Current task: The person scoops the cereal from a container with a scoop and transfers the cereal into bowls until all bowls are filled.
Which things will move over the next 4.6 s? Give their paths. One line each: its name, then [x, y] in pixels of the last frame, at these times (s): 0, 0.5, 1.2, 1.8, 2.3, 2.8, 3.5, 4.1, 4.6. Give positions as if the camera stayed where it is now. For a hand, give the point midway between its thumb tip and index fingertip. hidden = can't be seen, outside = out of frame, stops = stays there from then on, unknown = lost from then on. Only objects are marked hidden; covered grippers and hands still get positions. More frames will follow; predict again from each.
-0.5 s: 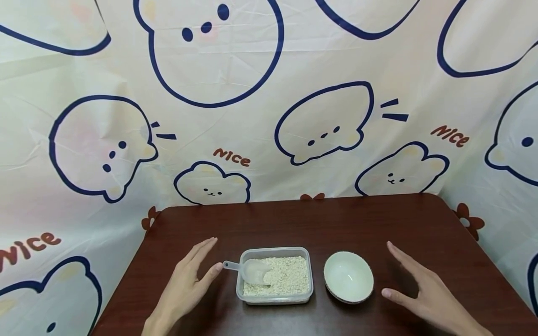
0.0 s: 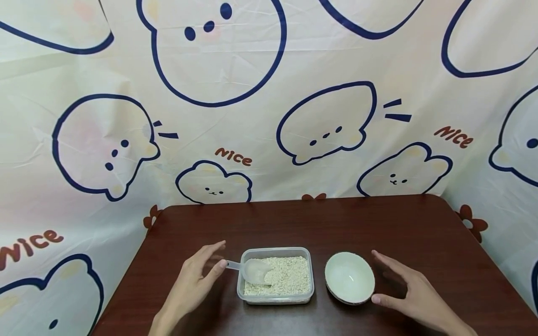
left hand: [221, 250] [227, 252] [232, 256] [236, 261] [235, 262] [234, 264] [234, 266] [239, 266] [244, 265]
right hand: [366, 272] [362, 274] [359, 281] [357, 280] [354, 274] stops

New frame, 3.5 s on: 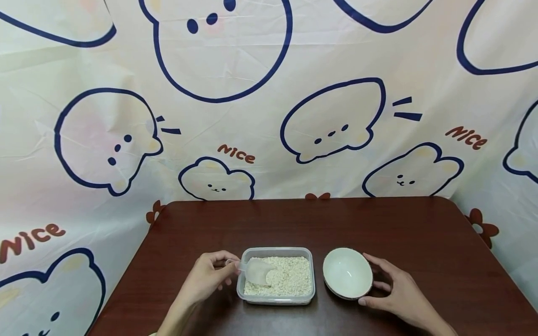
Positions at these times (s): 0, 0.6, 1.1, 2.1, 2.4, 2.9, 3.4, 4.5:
translucent plastic scoop: [255, 271] [258, 270] [263, 270] [263, 267] [262, 263] [267, 258] [273, 255] [310, 253]
left hand: [234, 265] [239, 265] [244, 264] [242, 263] [238, 261] [240, 255] [247, 251] [282, 247]

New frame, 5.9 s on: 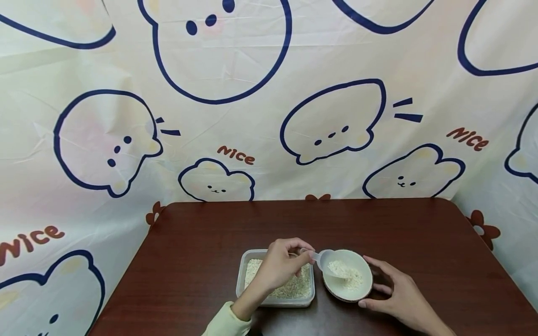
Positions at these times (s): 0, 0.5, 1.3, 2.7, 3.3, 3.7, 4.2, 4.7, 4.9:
translucent plastic scoop: [331, 264] [332, 262] [331, 261] [310, 253] [290, 253] [278, 253] [268, 256] [264, 260] [264, 263]
left hand: [309, 254] [313, 251] [313, 250] [283, 244] [263, 246] [251, 248] [241, 251] [237, 254] [238, 256]

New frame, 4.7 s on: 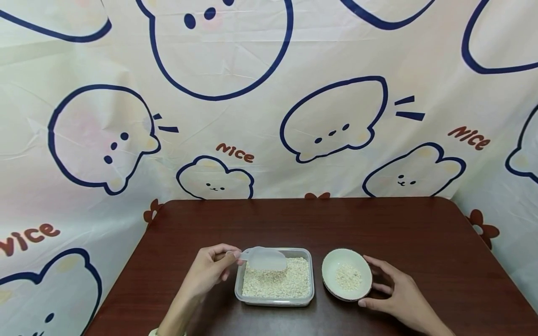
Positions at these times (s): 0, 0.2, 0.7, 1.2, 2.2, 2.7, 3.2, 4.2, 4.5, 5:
translucent plastic scoop: [263, 259] [263, 262] [264, 263] [266, 265] [270, 266] [270, 268] [271, 269] [277, 266] [280, 268] [282, 268]
left hand: [235, 253] [236, 255] [238, 257] [241, 259] [247, 259] [248, 261] [252, 264] [257, 259] [261, 262] [264, 262]

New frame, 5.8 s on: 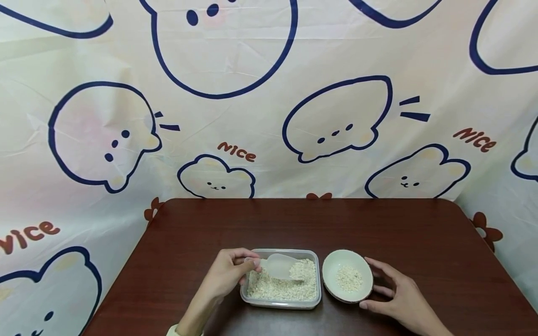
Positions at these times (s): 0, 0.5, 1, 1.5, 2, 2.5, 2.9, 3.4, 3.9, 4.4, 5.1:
translucent plastic scoop: [279, 266] [279, 261] [292, 254] [313, 254] [328, 260] [332, 263] [331, 263] [329, 263] [321, 259] [313, 255] [292, 255]
left hand: [254, 261] [251, 256] [264, 249] [287, 248] [308, 254] [315, 257] [315, 256] [313, 254] [302, 250] [288, 245] [266, 245]

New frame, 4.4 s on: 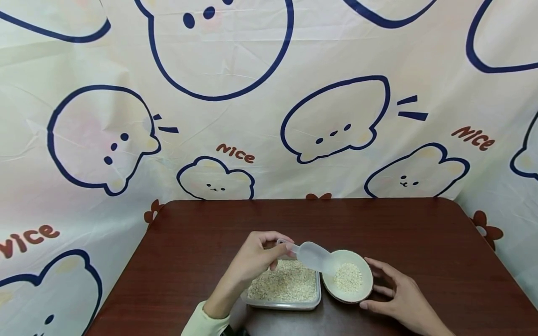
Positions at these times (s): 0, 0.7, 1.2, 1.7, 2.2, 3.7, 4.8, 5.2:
translucent plastic scoop: [312, 256] [291, 255] [274, 255] [257, 259] [252, 260] [276, 266] [271, 264] [272, 263]
left hand: [288, 246] [265, 246] [248, 248] [232, 252] [228, 255] [256, 263] [249, 261] [247, 258]

